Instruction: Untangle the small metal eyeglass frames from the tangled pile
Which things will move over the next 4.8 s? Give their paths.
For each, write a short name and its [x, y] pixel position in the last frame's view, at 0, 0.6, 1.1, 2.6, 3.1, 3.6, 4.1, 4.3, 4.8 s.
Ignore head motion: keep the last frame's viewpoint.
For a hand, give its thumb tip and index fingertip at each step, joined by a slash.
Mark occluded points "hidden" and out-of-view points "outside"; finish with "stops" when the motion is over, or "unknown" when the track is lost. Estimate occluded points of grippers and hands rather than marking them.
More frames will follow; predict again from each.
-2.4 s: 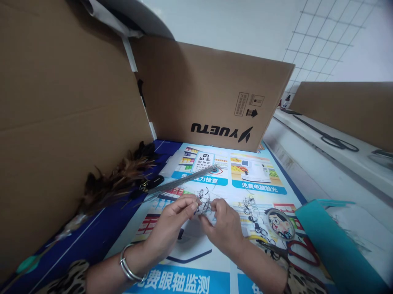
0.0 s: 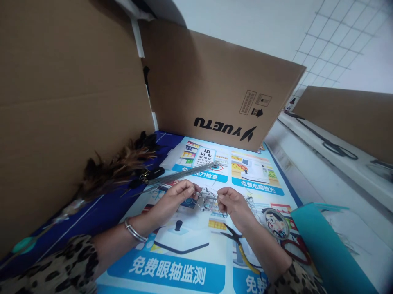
right hand: [221, 196]/[220, 194] [217, 200]/[216, 199] [217, 200]/[213, 199] [219, 198]/[216, 195] [226, 213]/[225, 211] [227, 210]/[224, 215] [230, 205]/[225, 206] [232, 202]/[227, 202] [223, 206]/[223, 209]

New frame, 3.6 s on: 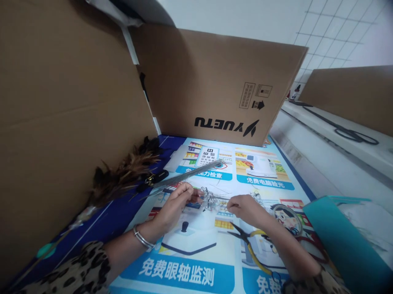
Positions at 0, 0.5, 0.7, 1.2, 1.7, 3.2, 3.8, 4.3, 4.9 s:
tangled bunch of small metal wire frames: [208, 200] [207, 199] [206, 200] [206, 202] [206, 202] [206, 207] [207, 209] stops
left hand: [193, 189]/[193, 195] [193, 189]/[193, 194] [192, 188]/[194, 193] [193, 189]/[193, 193] [193, 189]/[193, 195] [193, 191]/[194, 198] [197, 196]/[199, 203] stops
right hand: [232, 208]/[229, 214] [235, 203]/[230, 205] [237, 200]/[232, 201] [228, 205]/[228, 208] [233, 204]/[234, 208] [226, 201]/[221, 201] [215, 205]/[210, 206] [213, 206]/[208, 208] [211, 207]/[210, 208]

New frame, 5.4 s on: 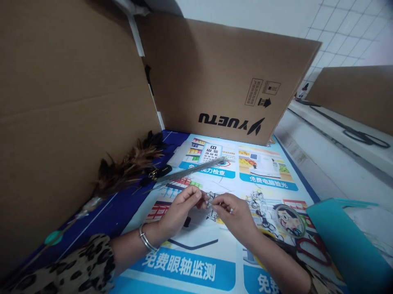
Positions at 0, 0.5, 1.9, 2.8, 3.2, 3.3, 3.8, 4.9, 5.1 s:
left hand: [201, 193]/[204, 199] [199, 195]/[202, 199] [202, 193]/[203, 201] [206, 209]/[208, 207] [208, 211]/[212, 207] [208, 211]/[212, 207] [209, 211]/[211, 210] [206, 210]/[207, 206] [206, 210]/[207, 205]
right hand: [217, 207]/[212, 206] [217, 207]/[209, 207] [213, 208]/[213, 203] [219, 203]/[219, 199] [219, 202]/[220, 198] [219, 202]/[220, 198] [217, 203]/[217, 201] stops

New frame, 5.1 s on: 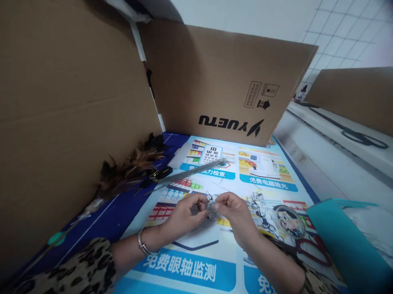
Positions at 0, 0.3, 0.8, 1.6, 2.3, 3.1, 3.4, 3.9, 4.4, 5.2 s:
tangled bunch of small metal wire frames: [211, 209] [210, 208] [209, 207] [208, 216] [197, 209] [194, 210] [193, 210] [192, 210] [194, 210] [196, 212]
yellow-handled needle-nose pliers: [265, 238] [265, 238] [265, 238] [265, 238] [251, 237] [227, 225] [220, 227] [226, 225] [232, 212] [220, 207]
left hand: [206, 211]/[207, 206] [205, 209]/[207, 205] [204, 211]/[209, 209] [204, 208]/[209, 207] [199, 198]/[201, 199] [195, 193]/[197, 197] [195, 193]/[197, 198] [194, 194]/[198, 196] [195, 194]/[198, 198] [196, 197]/[199, 199]
right hand: [216, 206]/[218, 202] [216, 205]/[217, 202] [214, 209]/[215, 206] [227, 208]/[225, 208] [255, 250]/[247, 232] [226, 225]/[226, 219] [223, 232]/[222, 221] [237, 241]/[229, 223] [230, 217]/[231, 212] [219, 215]/[223, 208]

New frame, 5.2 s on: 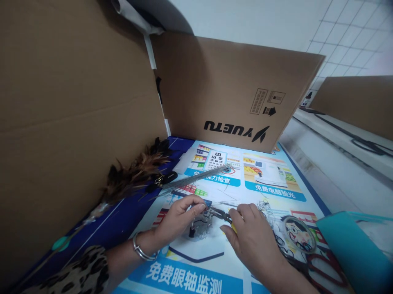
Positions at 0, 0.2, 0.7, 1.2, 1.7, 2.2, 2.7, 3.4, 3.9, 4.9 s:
tangled bunch of small metal wire frames: [202, 222] [202, 222] [202, 224] [202, 226] [203, 226] [202, 226] [202, 227] [202, 227] [208, 212] [209, 217]

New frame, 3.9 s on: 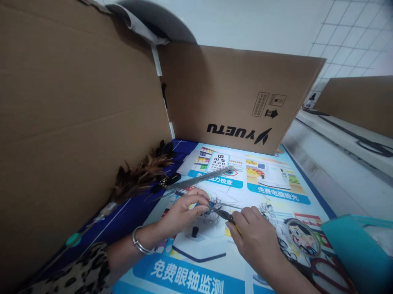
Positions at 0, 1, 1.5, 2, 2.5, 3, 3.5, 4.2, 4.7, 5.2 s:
tangled bunch of small metal wire frames: [209, 212] [210, 217] [210, 220] [210, 220] [211, 219] [212, 227] [213, 227] [216, 225] [215, 229] [207, 233]
yellow-handled needle-nose pliers: [230, 218] [230, 221] [231, 219] [232, 221] [241, 219] [228, 227] [227, 228] [224, 227] [224, 227] [235, 224]
left hand: [208, 206]/[209, 210] [201, 208]/[208, 210] [198, 214]/[208, 215] [200, 218]/[208, 218] [201, 217]/[207, 216] [204, 219]/[211, 219] [205, 222]/[211, 222] [207, 223]/[210, 225] [209, 222]/[212, 222] [204, 220]/[206, 222]
right hand: [231, 223]/[234, 222] [231, 225]/[231, 222] [232, 224]/[231, 218] [234, 227]/[232, 219] [241, 223]/[240, 218] [231, 233]/[233, 227] [233, 236]/[234, 225] [236, 239]/[231, 225] [236, 239]/[231, 229] [237, 227]/[236, 224]

